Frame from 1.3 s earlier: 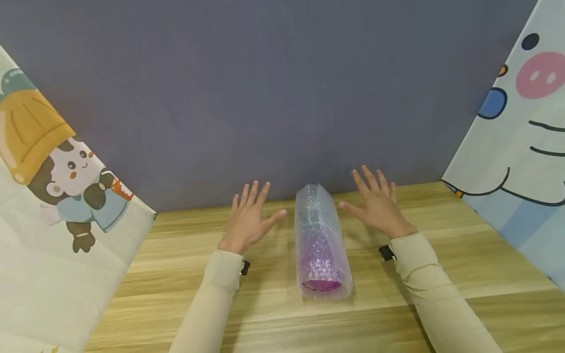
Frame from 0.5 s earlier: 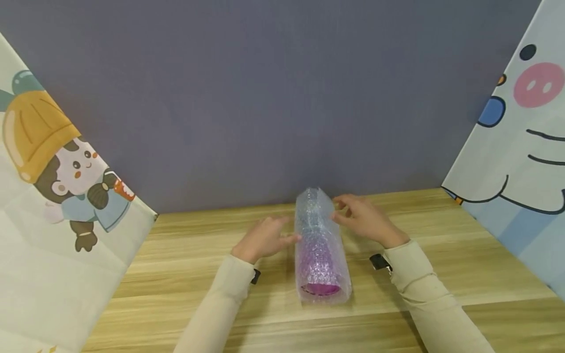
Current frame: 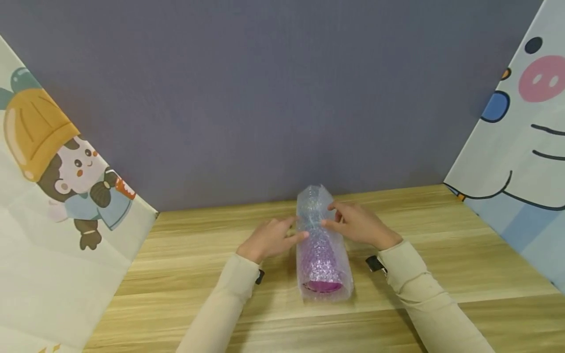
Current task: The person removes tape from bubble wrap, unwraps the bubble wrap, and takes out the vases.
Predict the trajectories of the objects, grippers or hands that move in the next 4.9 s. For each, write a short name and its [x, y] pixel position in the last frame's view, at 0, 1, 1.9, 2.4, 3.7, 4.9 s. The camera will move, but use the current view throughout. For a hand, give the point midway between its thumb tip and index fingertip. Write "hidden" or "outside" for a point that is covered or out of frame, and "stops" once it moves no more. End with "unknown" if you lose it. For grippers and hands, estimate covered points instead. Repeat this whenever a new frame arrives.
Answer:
right hand: [327, 218] [324, 217] [327, 216] [328, 224] [329, 219] [347, 210]

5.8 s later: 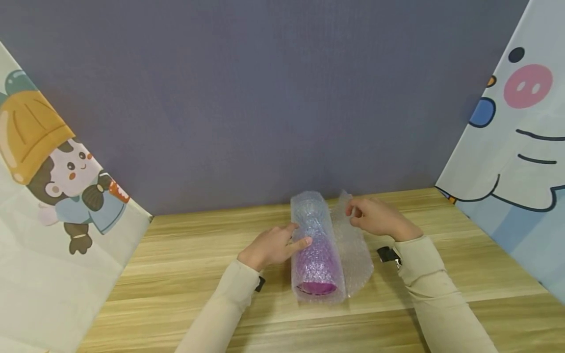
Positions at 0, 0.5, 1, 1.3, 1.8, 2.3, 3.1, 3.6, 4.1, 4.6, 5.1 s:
blue and purple glass vase: [314, 251] [313, 251] [314, 250] [313, 250] [314, 250] [314, 250] [308, 244] [304, 244] [300, 245] [297, 245] [293, 244]
left hand: [307, 233] [306, 234] [306, 233] [306, 233] [307, 230] [309, 227] [310, 233] [303, 233] [293, 235] [286, 237] [282, 239]
right hand: [353, 220] [353, 223] [357, 224] [355, 216] [339, 235] [339, 247] stops

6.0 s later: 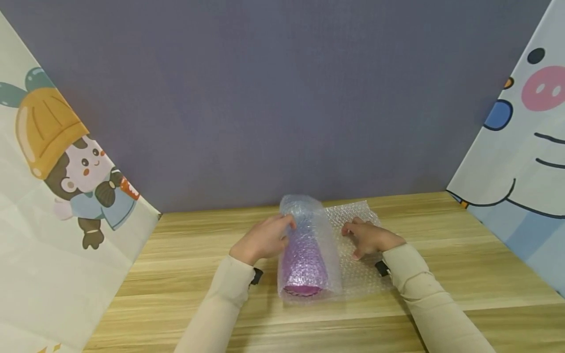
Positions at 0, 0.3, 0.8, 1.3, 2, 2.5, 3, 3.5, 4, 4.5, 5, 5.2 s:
clear bubble wrap sheet: [328, 249] [329, 249] [331, 240] [332, 240] [328, 244] [325, 244] [324, 244] [323, 245] [323, 244] [321, 241] [316, 242] [315, 242]
left hand: [293, 236] [306, 235] [328, 247] [331, 259] [321, 248] [309, 238] [300, 229] [289, 216] [283, 213] [276, 219] [273, 224] [273, 227]

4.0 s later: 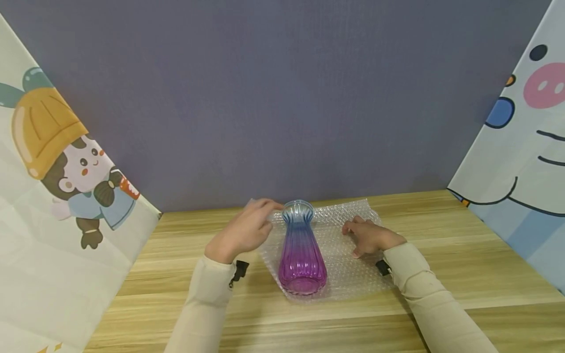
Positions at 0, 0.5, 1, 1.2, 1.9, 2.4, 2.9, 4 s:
clear bubble wrap sheet: [319, 249] [316, 246] [312, 247] [310, 247] [309, 249] [306, 249] [302, 250] [299, 250]
left hand: [278, 216] [271, 222] [268, 227] [268, 230] [268, 226] [264, 240] [249, 253] [270, 246]

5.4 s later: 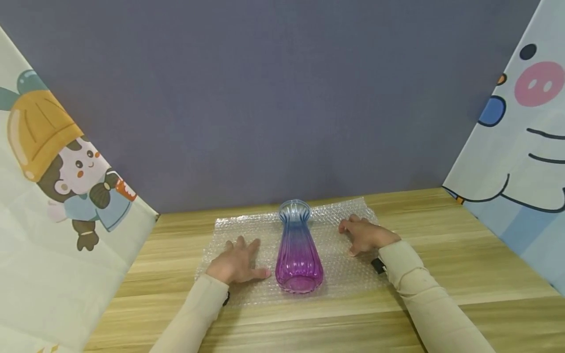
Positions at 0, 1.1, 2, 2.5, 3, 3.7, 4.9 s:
right hand: [349, 248] [348, 247] [347, 247] [333, 226] [317, 223] [306, 231] [305, 243]

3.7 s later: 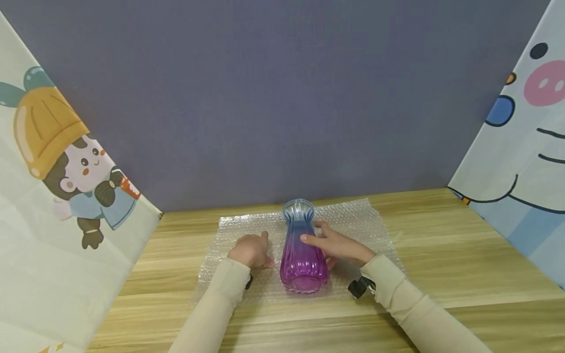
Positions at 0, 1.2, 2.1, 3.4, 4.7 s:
blue and purple glass vase: [303, 249] [307, 249] [310, 249] [321, 246] [321, 242]
right hand: [311, 231] [310, 243] [314, 243] [321, 233] [316, 230]

